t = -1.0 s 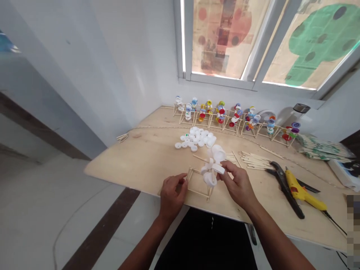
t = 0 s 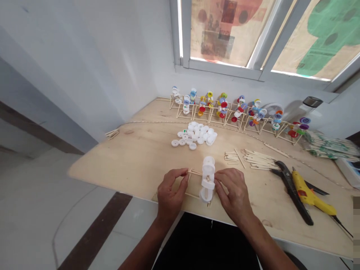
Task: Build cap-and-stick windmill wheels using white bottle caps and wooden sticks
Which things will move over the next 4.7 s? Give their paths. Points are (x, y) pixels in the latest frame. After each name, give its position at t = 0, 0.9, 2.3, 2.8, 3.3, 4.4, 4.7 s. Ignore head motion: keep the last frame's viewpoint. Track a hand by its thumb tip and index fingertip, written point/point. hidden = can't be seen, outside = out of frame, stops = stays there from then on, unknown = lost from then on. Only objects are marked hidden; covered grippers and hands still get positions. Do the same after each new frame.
left hand: (185, 178)/(187, 172) (188, 178)/(190, 173) (189, 178)/(189, 170) (189, 179)/(190, 171) (189, 179)/(190, 171) (188, 181)/(186, 169) (186, 188)/(187, 179)
right hand: (217, 181)/(212, 181) (217, 183)/(212, 183) (224, 187)/(222, 188) (224, 188)/(222, 188) (224, 187)/(222, 188) (225, 190)/(223, 187) (226, 195)/(223, 190)

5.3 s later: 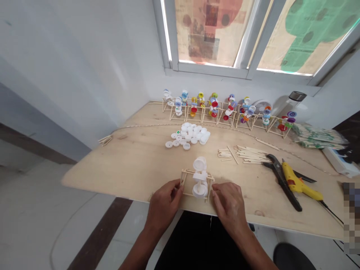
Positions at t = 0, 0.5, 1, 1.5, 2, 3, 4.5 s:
left hand: (183, 188)/(184, 184) (183, 186)/(184, 190) (183, 185)/(184, 192) (184, 186)/(184, 190) (184, 186)/(184, 190) (180, 181)/(181, 176) (180, 170)/(180, 175)
right hand: (216, 192)/(212, 190) (214, 194)/(211, 193) (217, 197)/(214, 193) (218, 197)/(215, 193) (213, 198)/(211, 198) stops

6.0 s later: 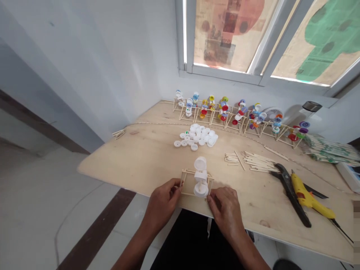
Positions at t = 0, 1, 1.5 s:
white bottle-cap wheel: (201, 177) (169, 122) (164, 106)
wooden stick stand: (195, 184) (166, 128) (163, 114)
left hand: (182, 188)/(185, 185) (155, 129)/(157, 132) (157, 114)/(157, 116)
right hand: (211, 196)/(210, 200) (180, 135)/(178, 138) (174, 118)/(173, 120)

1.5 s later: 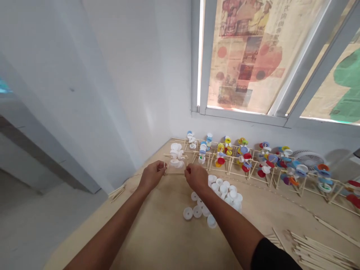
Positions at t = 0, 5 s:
white bottle-cap wheel: (177, 155) (181, 141)
wooden stick stand: (175, 167) (179, 149)

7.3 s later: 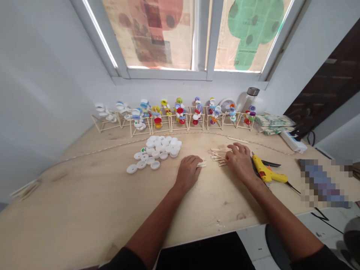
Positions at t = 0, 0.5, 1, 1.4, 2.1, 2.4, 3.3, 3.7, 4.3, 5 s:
white bottle cap with green print: (144, 151) (144, 151) (144, 151) (144, 151) (144, 151) (144, 151) (144, 151) (140, 147) (146, 162) (157, 190)
left hand: (200, 168)/(204, 164) (198, 168)/(204, 165) (197, 169)/(203, 166) (197, 171)/(203, 166) (197, 173)/(203, 169) (197, 173)/(203, 168) (128, 165)/(133, 162) (144, 150)/(143, 147) unknown
right hand: (227, 157)/(226, 158) (228, 155)/(227, 156) (217, 159)/(215, 159) (206, 165)/(203, 164) (206, 170)/(203, 169) (205, 170)/(202, 168) (203, 169)/(201, 160) stops

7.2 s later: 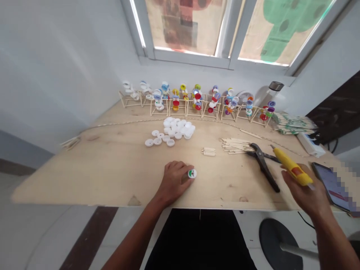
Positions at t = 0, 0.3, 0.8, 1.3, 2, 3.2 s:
yellow glue gun: (294, 169) (230, 190) (217, 188) (214, 190) (227, 185) (248, 182)
left hand: (191, 178)/(195, 171) (191, 177)/(194, 170) (191, 177)/(194, 170) (190, 176)/(194, 170) (189, 176)/(193, 169) (206, 155)/(207, 156)
right hand: (280, 174)/(282, 169) (222, 196)/(221, 193) (208, 193)/(214, 199) (207, 192)/(214, 198) (217, 185)/(217, 190) (242, 183)/(235, 190)

